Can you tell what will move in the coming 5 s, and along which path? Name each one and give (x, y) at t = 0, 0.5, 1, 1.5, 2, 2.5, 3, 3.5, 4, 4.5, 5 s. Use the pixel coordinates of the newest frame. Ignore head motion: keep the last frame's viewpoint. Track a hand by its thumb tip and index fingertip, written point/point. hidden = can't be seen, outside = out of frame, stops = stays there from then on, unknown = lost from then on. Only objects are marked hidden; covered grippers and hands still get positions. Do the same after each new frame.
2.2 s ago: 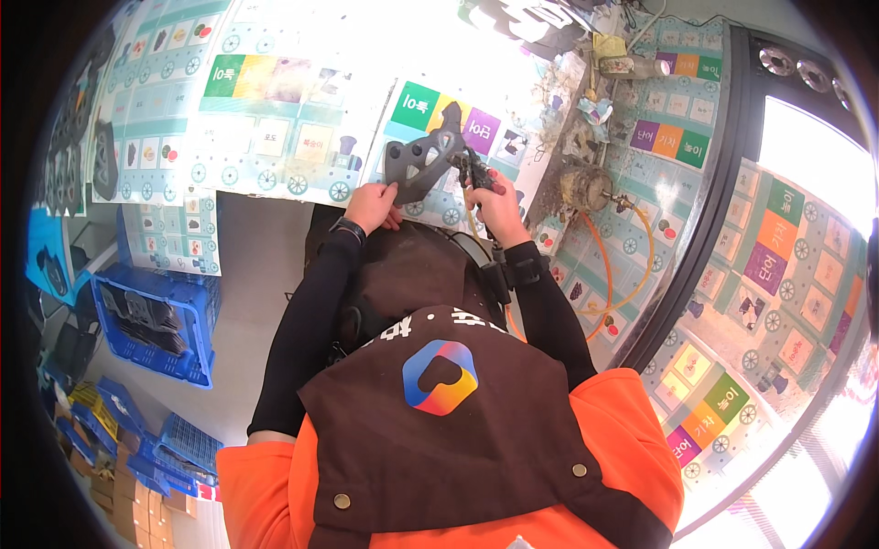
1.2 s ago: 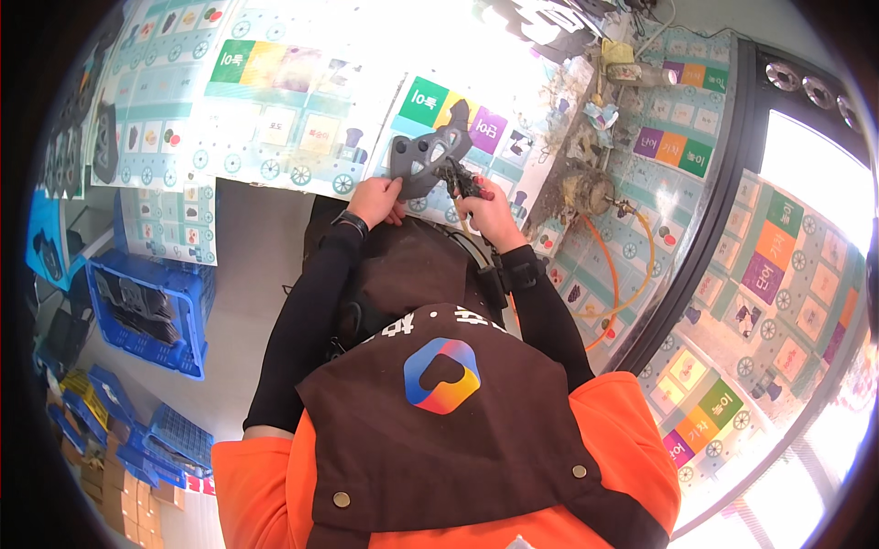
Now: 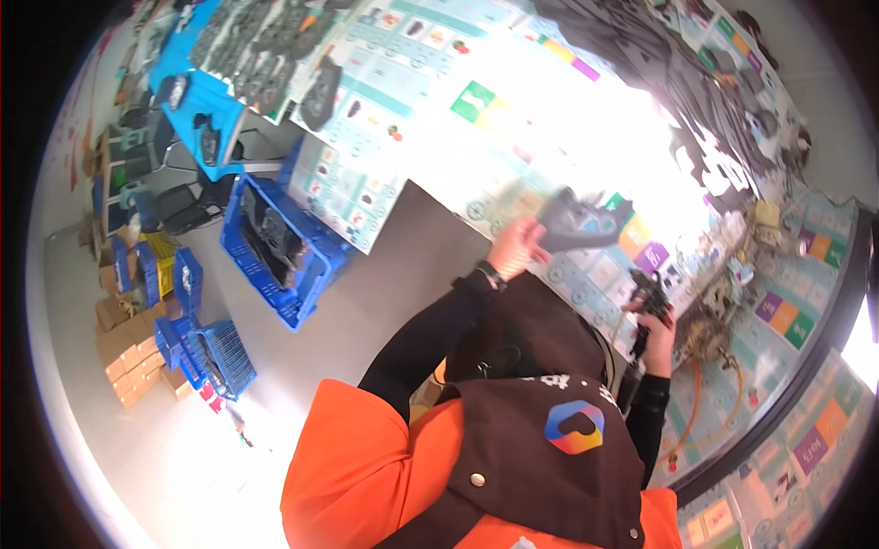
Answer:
black spray gun with hose: (648, 298) (651, 279) (655, 287) (656, 313) (635, 306) (605, 303) (598, 299) (603, 297) (617, 297) (629, 295) (641, 294)
dark gray cutout shoe panel: (582, 224) (335, 109) (344, 113) stops
dark gray cutout shoe panel: hidden hidden hidden (599, 78) (592, 251) (594, 262) stops
left hand: (538, 224)/(536, 229) (332, 143)/(316, 142) (533, 29)/(531, 38) (577, 96)/(577, 101) (559, 266)/(554, 274) (564, 268)/(560, 279) stops
right hand: (644, 318)/(641, 296) (646, 303)/(643, 283) (645, 311)/(646, 290) (646, 327)/(648, 308) (628, 325)/(626, 307) (601, 320)/(598, 310) (595, 320)/(594, 311) (600, 320)/(598, 312) (610, 320)/(609, 310) (620, 315)/(620, 306) (629, 314)/(630, 304)

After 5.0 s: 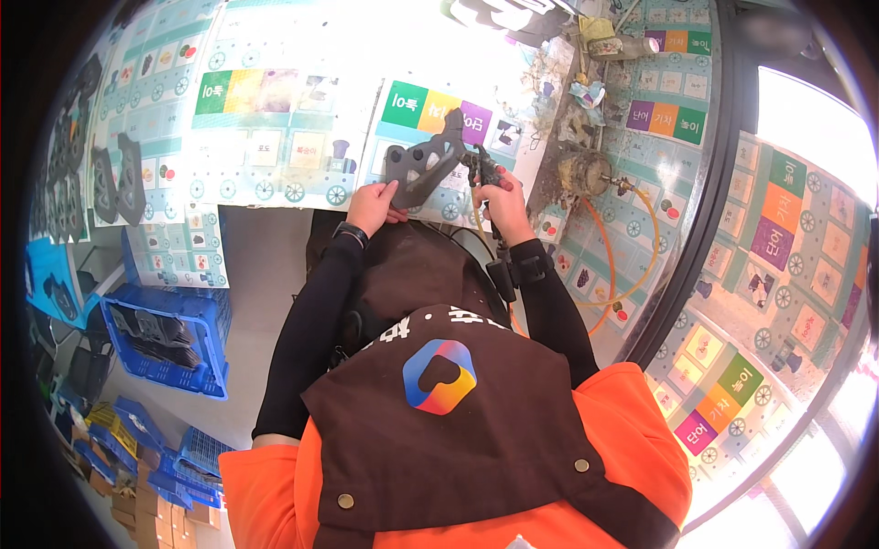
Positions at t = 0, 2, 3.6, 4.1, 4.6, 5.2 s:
black spray gun with hose: (485, 169) (460, 184) (496, 158) (493, 163) (512, 199) (450, 190)
dark gray cutout shoe panel: (426, 162) (426, 160) (163, 164) (159, 176) stops
dark gray cutout shoe panel: hidden hidden hidden hidden outside (417, 158)
left hand: (396, 182)/(401, 196) (397, 181)/(403, 198) (162, 199)/(170, 199) (263, 12)/(271, 24) outside/(385, 3) (389, 184)/(392, 198)
right hand: (481, 195)/(478, 184) (462, 210)/(456, 199) (499, 183)/(487, 163) (491, 186)/(481, 169) (510, 223)/(505, 199) (457, 216)/(445, 201)

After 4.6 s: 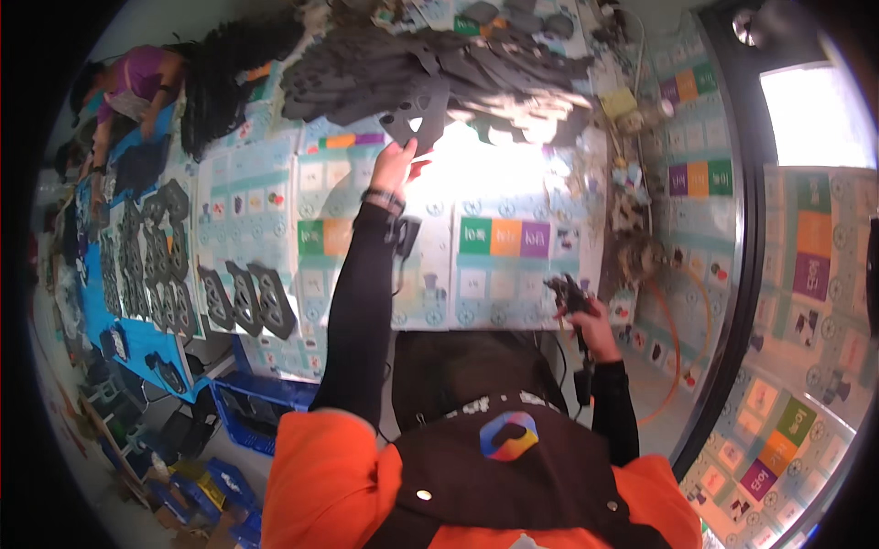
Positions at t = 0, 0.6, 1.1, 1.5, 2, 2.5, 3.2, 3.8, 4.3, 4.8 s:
black spray gun with hose: (571, 296) (518, 300) (505, 302) (503, 302) (506, 299) (520, 289) (533, 277) (536, 267) (531, 270) (529, 275)
dark gray cutout shoe panel: (419, 117) (487, 272) stops
left hand: (413, 140)/(417, 143) (468, 298)/(473, 309) stops
right hand: (572, 318)/(565, 297) (528, 321)/(516, 310) (516, 320)/(510, 313) (514, 318)/(507, 312) (517, 316)/(510, 311) (528, 310)/(522, 303) (535, 297)/(531, 289) (538, 289)/(534, 280) (534, 290)/(529, 281) (533, 295)/(530, 287)

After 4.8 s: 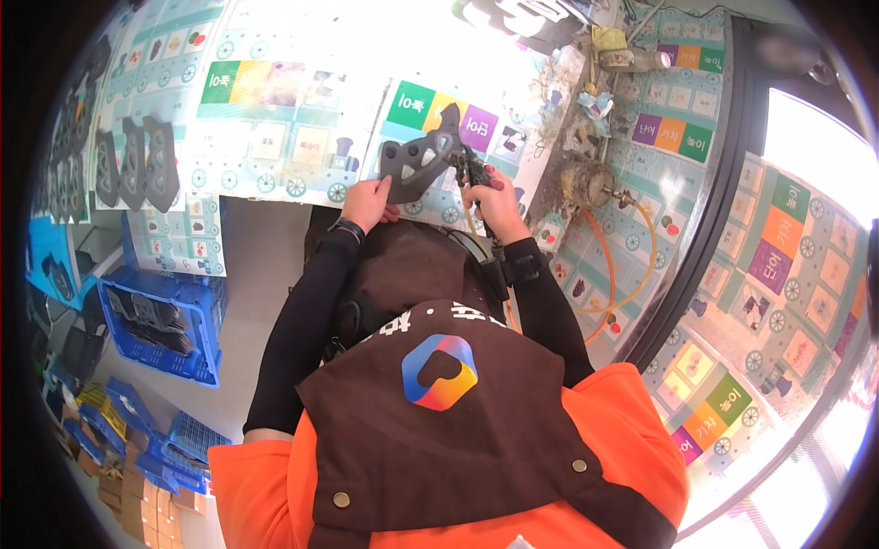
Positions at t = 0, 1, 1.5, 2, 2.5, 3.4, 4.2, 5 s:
black spray gun with hose: (472, 169) (457, 181) (444, 183) (443, 187) (496, 162) (488, 151) (496, 173) (448, 195)
dark gray cutout shoe panel: (422, 156) (422, 156) (421, 156) (404, 164) (149, 89) (113, 94) stops
dark gray cutout shoe panel: hidden hidden hidden hidden hidden hidden (415, 122) (431, 161)
left hand: (390, 177)/(393, 197) (390, 176)/(394, 196) (385, 172)/(391, 198) (394, 189)/(387, 199) (152, 127)/(162, 131) outside (369, 147)/(373, 154) (401, 183)/(397, 202)
right hand: (471, 193)/(469, 182) (458, 206)/(453, 196) (446, 206)/(443, 198) (449, 209)/(443, 192) (496, 185)/(486, 165) (489, 175)/(479, 156) (498, 200)/(488, 180) (452, 217)/(446, 207)

